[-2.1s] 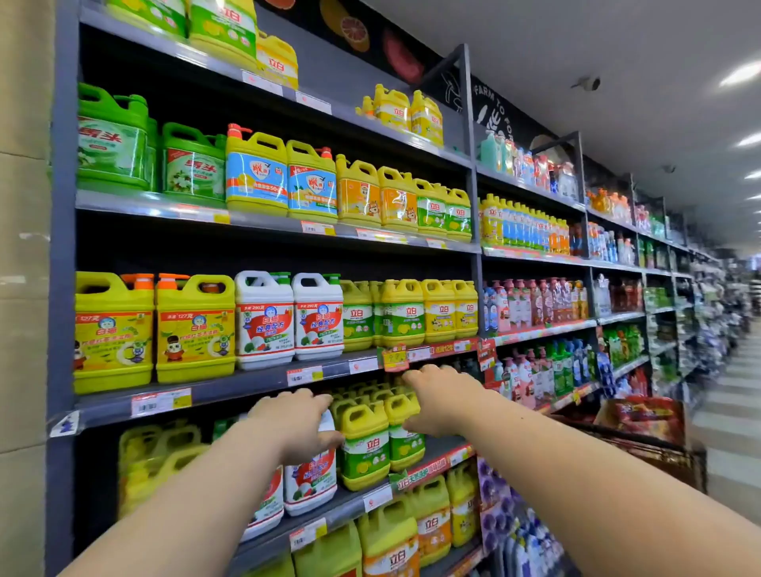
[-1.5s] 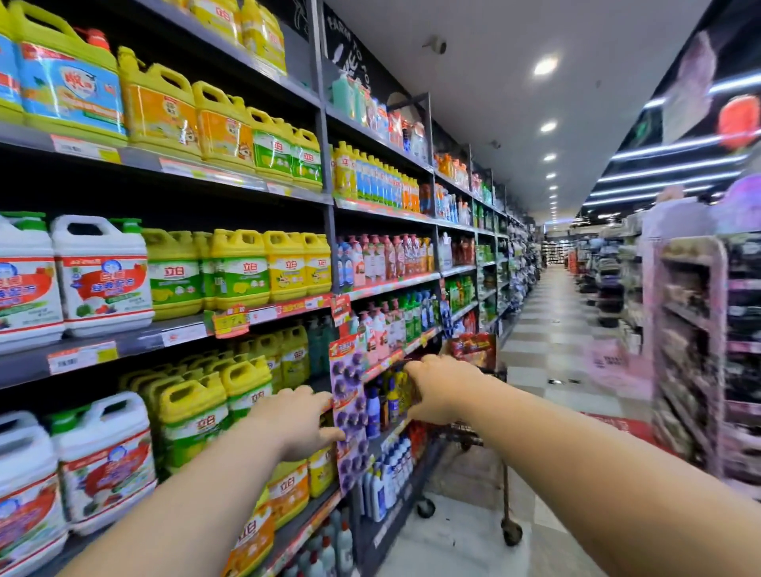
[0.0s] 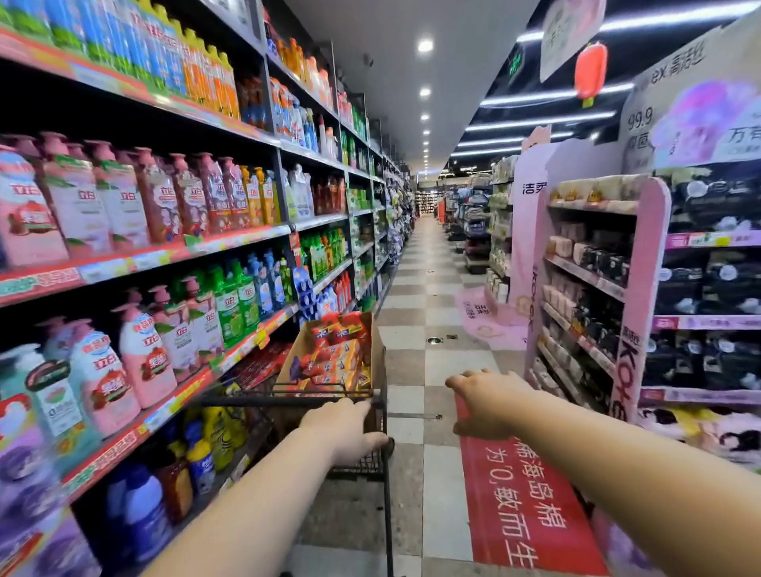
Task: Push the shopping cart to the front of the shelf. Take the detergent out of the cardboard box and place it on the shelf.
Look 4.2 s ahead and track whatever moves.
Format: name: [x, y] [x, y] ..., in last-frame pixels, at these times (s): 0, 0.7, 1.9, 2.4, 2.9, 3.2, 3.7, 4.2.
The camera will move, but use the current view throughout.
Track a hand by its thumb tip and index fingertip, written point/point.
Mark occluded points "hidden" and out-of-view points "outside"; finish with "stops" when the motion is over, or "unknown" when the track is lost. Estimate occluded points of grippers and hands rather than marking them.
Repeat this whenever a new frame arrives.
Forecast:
red-orange spray detergent twin pack: hidden hidden [353, 329] [353, 329] [338, 348] [337, 355] [335, 357] [331, 346]
left hand: [389, 430]/[369, 402] [429, 342]/[409, 335] [382, 317]/[364, 319] [354, 336]/[336, 342] [339, 354]/[325, 362] [338, 357]/[323, 368] [338, 361]/[320, 372] [332, 354]/[318, 368]
right hand: [449, 422]/[446, 378] [456, 336]/[448, 319] [400, 307]/[389, 302] [367, 324]/[354, 322] [349, 338]/[341, 339] [341, 348]/[335, 350] [335, 347]/[337, 351] [332, 335]/[331, 337]

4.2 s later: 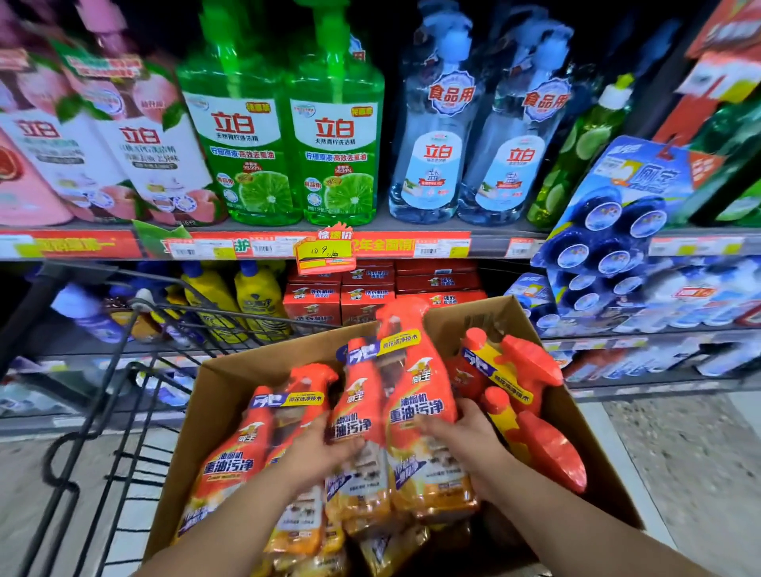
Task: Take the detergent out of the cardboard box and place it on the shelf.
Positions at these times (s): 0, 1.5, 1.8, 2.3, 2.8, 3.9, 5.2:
red-orange spray detergent twin pack: [396, 422] hidden hidden outside outside outside outside

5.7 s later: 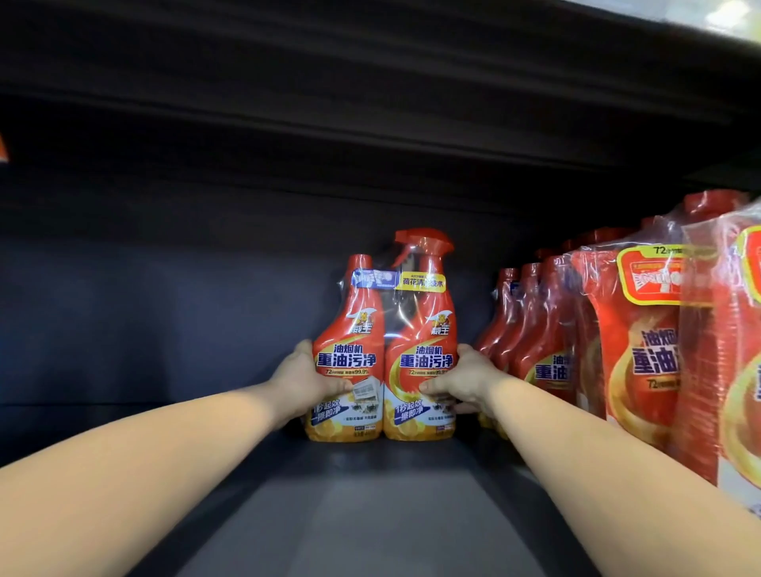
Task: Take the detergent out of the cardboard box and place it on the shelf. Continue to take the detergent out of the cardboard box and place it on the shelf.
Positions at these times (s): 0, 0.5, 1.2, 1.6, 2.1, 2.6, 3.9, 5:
left hand: [356, 386]/[329, 353] [355, 388]/[328, 353] [352, 376]/[323, 327] [354, 410]/[337, 347] [271, 536]/[240, 395] unknown
right hand: [417, 391]/[435, 363] [413, 389]/[436, 360] [416, 379]/[447, 344] [393, 395]/[407, 333] [350, 483]/[381, 370] unknown

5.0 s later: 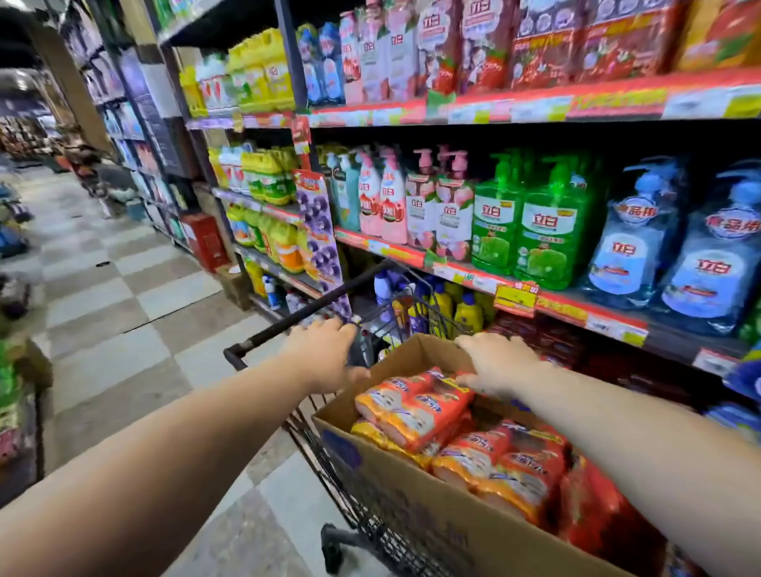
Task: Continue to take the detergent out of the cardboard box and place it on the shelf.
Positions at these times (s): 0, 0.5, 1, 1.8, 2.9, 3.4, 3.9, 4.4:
red-orange spray detergent twin pack: [414, 404] [414, 404] [416, 401] [423, 415] [465, 333] [583, 365] hidden hidden
left hand: [375, 367]/[356, 324] [388, 374]/[377, 349] [398, 391]/[384, 377] [408, 404]/[394, 406] [431, 342]/[427, 325] [526, 364]/[529, 331] outside unknown
right hand: [451, 378]/[454, 339] [444, 391]/[456, 368] [434, 403]/[458, 401] [435, 412]/[450, 426] [473, 344]/[491, 346] [595, 393]/[636, 403] unknown

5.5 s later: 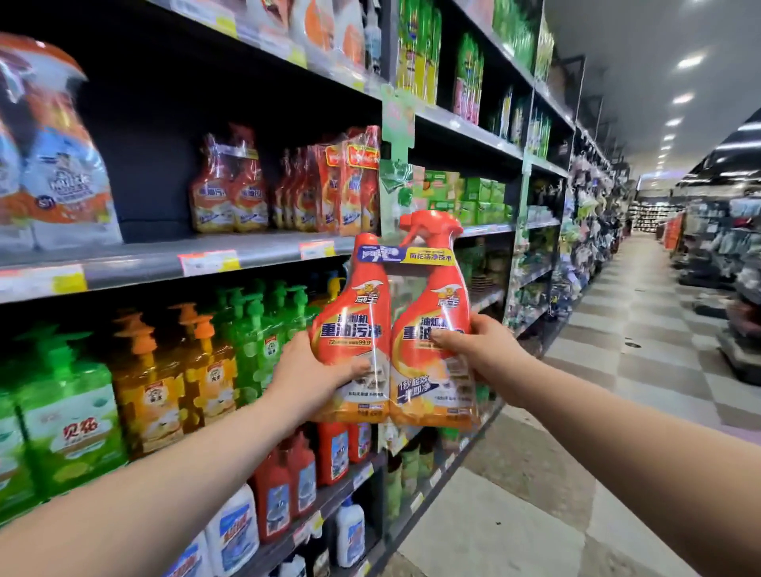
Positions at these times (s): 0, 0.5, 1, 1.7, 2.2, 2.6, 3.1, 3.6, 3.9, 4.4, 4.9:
red-orange spray detergent twin pack: [395, 330] [340, 253] [280, 185] [258, 183] [249, 185] [244, 187] [242, 188] [241, 186] [247, 185] stops
left hand: [381, 365]/[334, 345] [329, 272]/[293, 264] [268, 198]/[236, 188] [246, 206]/[224, 196] [239, 209]/[211, 195] [233, 208]/[205, 196] [231, 210]/[202, 198] [230, 211]/[200, 195] [233, 207]/[208, 175] [237, 218]/[205, 196] [166, 266]/[89, 227]
right hand: [428, 334]/[433, 327] [365, 255]/[369, 255] [301, 187]/[305, 188] [276, 192]/[276, 184] [263, 201]/[275, 188] [260, 202]/[268, 189] [256, 202]/[265, 190] [257, 202]/[271, 186] [259, 206]/[251, 178] [259, 219]/[250, 200] [195, 258]/[169, 228]

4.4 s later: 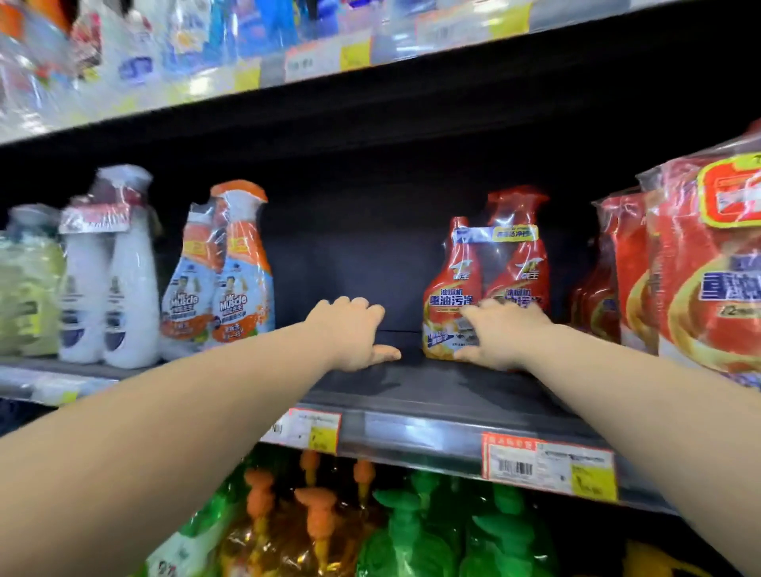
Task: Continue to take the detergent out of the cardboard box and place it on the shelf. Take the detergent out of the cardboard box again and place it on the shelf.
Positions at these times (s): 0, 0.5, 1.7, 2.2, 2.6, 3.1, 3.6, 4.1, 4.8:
left hand: [401, 347]/[378, 309] [27, 457]/[40, 373] outside outside outside outside outside outside outside
right hand: [449, 351]/[461, 313] [145, 437]/[196, 370] outside outside outside outside outside outside outside

